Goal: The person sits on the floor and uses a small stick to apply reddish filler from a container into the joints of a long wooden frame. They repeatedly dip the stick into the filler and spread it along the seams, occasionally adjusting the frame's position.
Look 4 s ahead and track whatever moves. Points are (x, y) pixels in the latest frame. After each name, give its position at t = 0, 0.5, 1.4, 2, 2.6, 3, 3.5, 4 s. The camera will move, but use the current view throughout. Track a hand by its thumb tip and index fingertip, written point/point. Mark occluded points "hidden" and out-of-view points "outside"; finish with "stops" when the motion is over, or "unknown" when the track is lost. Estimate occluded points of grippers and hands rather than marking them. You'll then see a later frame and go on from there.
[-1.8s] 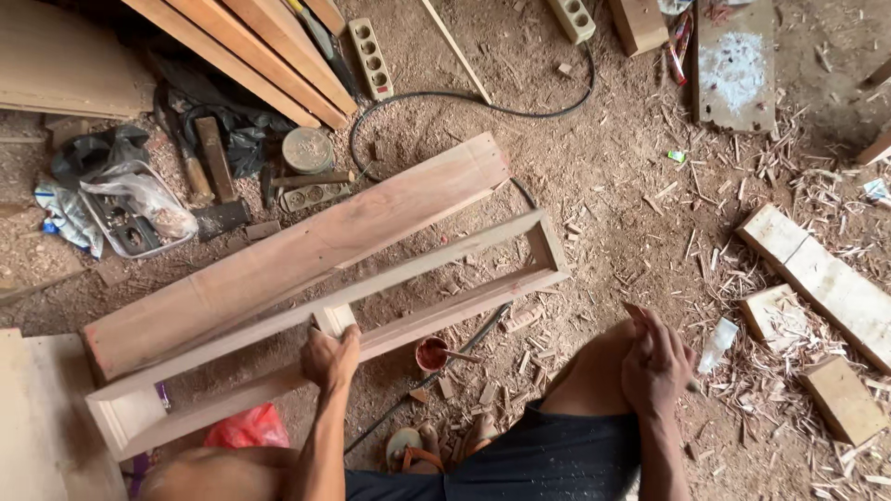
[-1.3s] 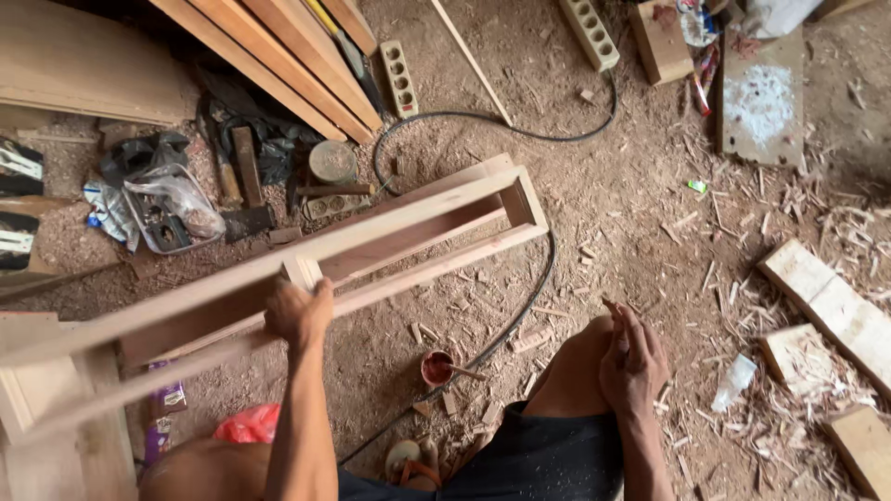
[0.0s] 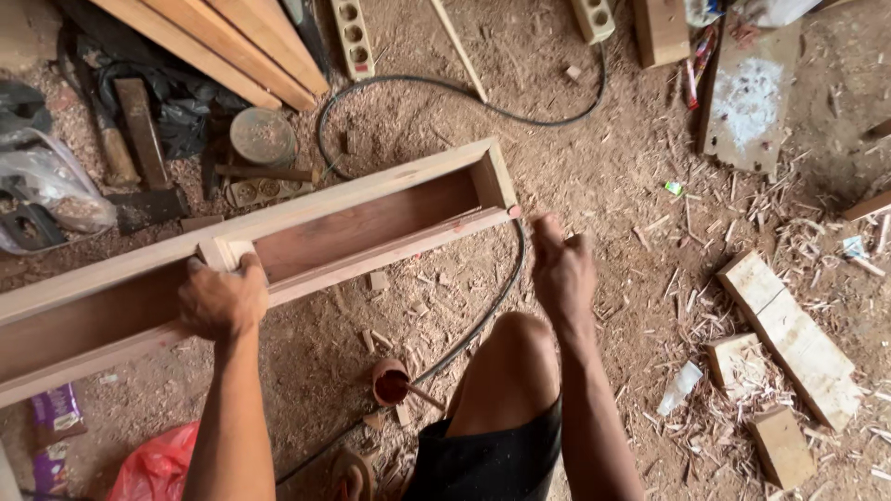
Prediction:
long wooden frame with center divider: (226, 264) (231, 257) (236, 258) (240, 253) (260, 258) (291, 249) (294, 253) (286, 254)
putty knife with dark handle: (540, 234) (540, 223) (522, 147) (479, 175) (279, 298) (281, 278) (272, 325) (246, 255)
left hand: (244, 258)/(220, 275) (250, 256)/(218, 272) (256, 255)/(223, 272) (257, 249)/(226, 261) (215, 333)/(196, 302) (228, 306)/(230, 295) (244, 309)/(240, 304) (228, 313)/(233, 296)
right hand: (534, 232)/(532, 218) (527, 220)/(521, 218) (509, 151)/(495, 144) (484, 182)/(470, 160) (275, 307)/(264, 287) (281, 280)/(254, 274) (247, 316)/(252, 305) (224, 244)/(228, 227)

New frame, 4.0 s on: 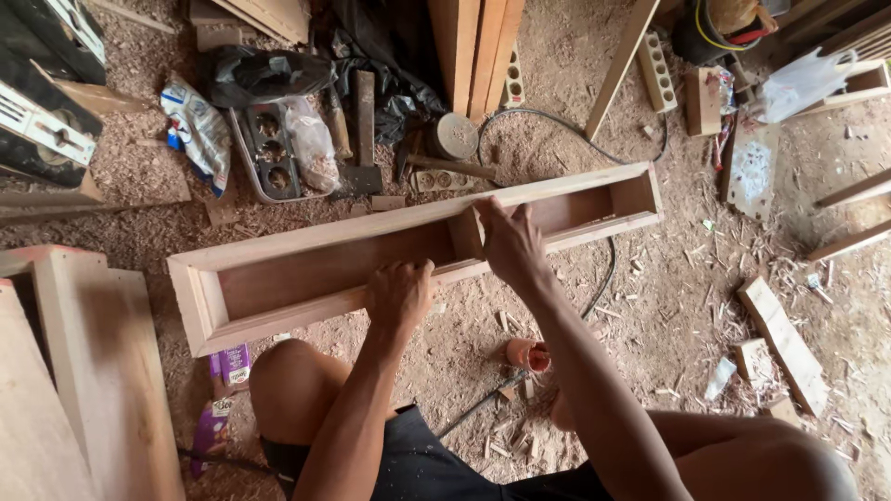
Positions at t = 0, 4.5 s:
long wooden frame with center divider: (480, 234) (526, 205)
left hand: (416, 281)/(420, 267) (391, 197)/(388, 196)

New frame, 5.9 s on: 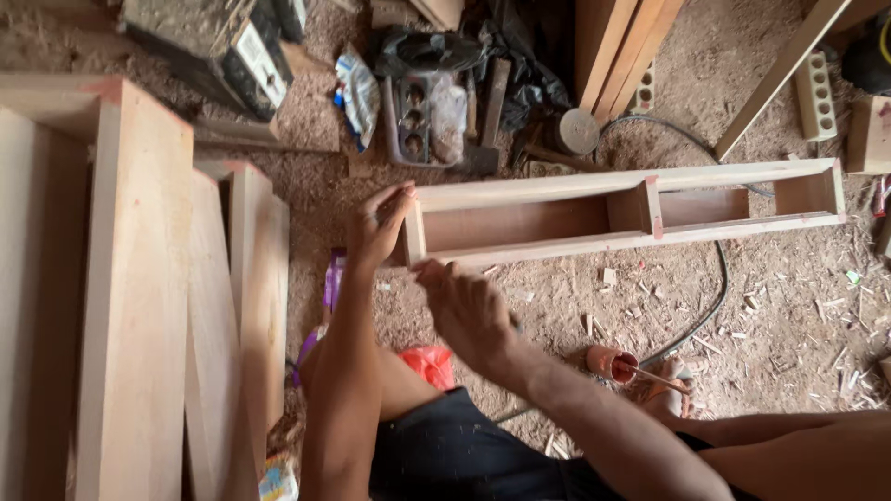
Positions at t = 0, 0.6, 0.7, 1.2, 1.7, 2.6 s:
long wooden frame with center divider: (651, 207) (648, 203) (645, 206) (644, 205) (644, 208) (688, 205)
putty knife with dark handle: (443, 283) (423, 217) (423, 220) (434, 188) (456, 167) (632, 324)
left hand: (408, 195)/(410, 185) (421, 241)/(418, 201) (420, 241)/(416, 199) (417, 244)/(403, 187) (418, 242)/(411, 192) (507, 230)/(510, 208)
right hand: (436, 286)/(426, 267) (417, 215)/(408, 196) (419, 216)/(407, 204) (420, 201)/(407, 193) (458, 176)/(453, 178) (627, 334)/(610, 304)

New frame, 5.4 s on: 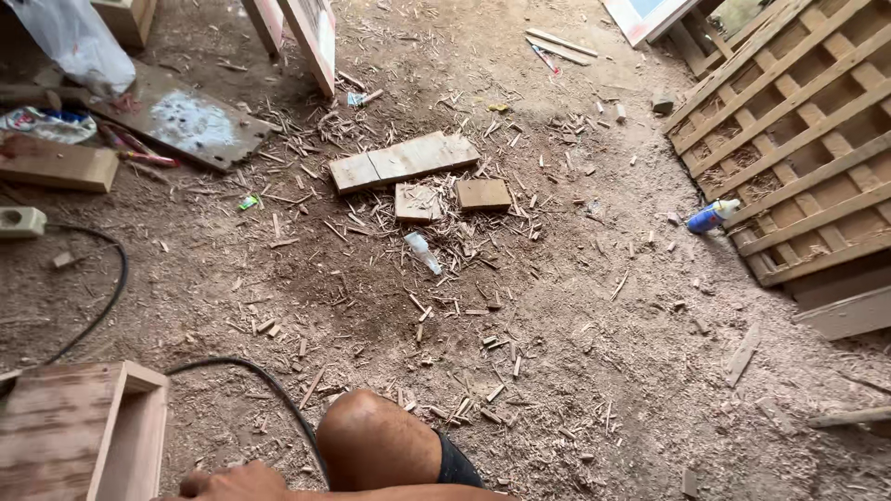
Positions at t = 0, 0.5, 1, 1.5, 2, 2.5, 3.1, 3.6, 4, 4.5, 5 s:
putty knife with dark handle: hidden (163, 491) (203, 464) outside outside outside outside outside outside outside outside
right hand: outside outside/(165, 482) (226, 478)/(222, 463) outside outside outside outside outside outside outside outside

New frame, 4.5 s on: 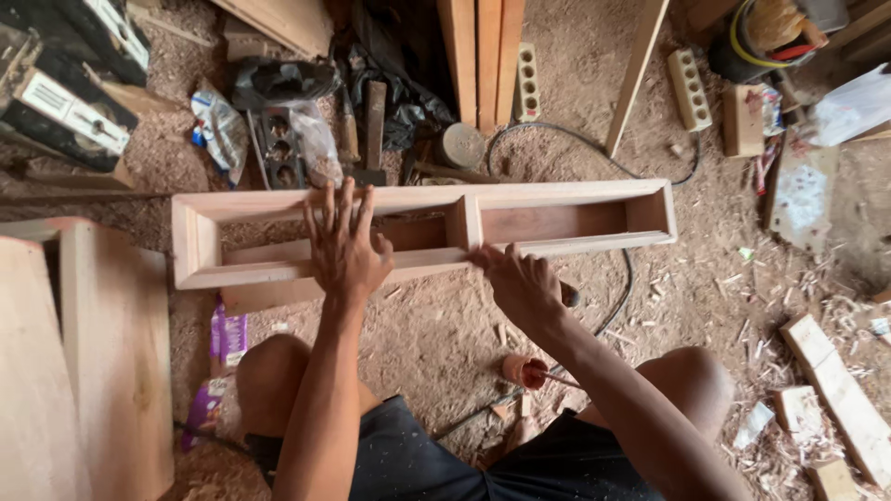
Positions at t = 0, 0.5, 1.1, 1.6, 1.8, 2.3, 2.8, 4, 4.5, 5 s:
long wooden frame with center divider: (471, 224) (468, 226) (470, 224) (462, 226) stops
putty knife with dark handle: (504, 267) (483, 214) (614, 237) (691, 262) (690, 259) (707, 260) (703, 264) (706, 253) (727, 239) (728, 228)
left hand: (378, 235)/(364, 187) (376, 237)/(363, 186) (376, 235)/(368, 191) (365, 237)/(363, 207) (359, 236)/(356, 208) stops
right hand: (492, 255)/(471, 243) (476, 212)/(466, 197) (611, 240)/(599, 219) (690, 257)/(683, 242) (685, 256)/(678, 240) (701, 248)/(689, 239) (689, 250)/(676, 247) (695, 249)/(681, 242) (717, 242)/(703, 233) (689, 238)/(683, 235)

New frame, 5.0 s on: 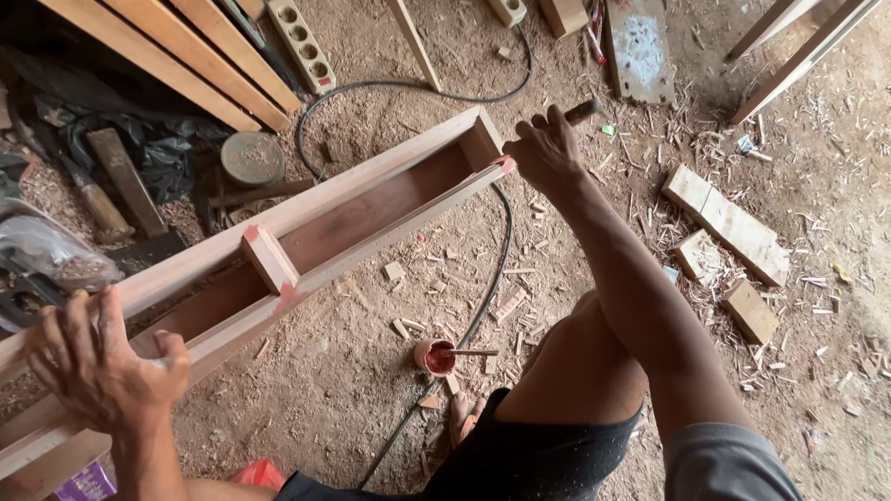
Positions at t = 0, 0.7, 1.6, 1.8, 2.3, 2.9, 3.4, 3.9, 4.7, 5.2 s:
long wooden frame with center divider: (270, 260) (271, 263) (269, 263) (269, 263) (268, 262) (264, 263) (267, 263) (266, 255) (240, 267) (141, 326)
putty knife with dark handle: (550, 131) (543, 132) (542, 173) (551, 179) (542, 153) (520, 118) (518, 113) (448, 126) outside outside
left hand: (141, 339)/(112, 311) (144, 347)/(117, 310) (139, 349)/(119, 315) (140, 346)/(118, 315) (146, 343)/(116, 310) (143, 335)/(105, 305) (150, 332)/(109, 299) (148, 319)/(94, 284) (164, 326)/(112, 291) (105, 325)/outside
right hand: (520, 156)/(514, 156) (516, 163)/(507, 165) (516, 175)/(508, 166) (523, 178)/(516, 174) (522, 151)/(514, 150) (500, 116)/(491, 110) (491, 112)/(485, 117) (454, 136)/(449, 142) outside outside

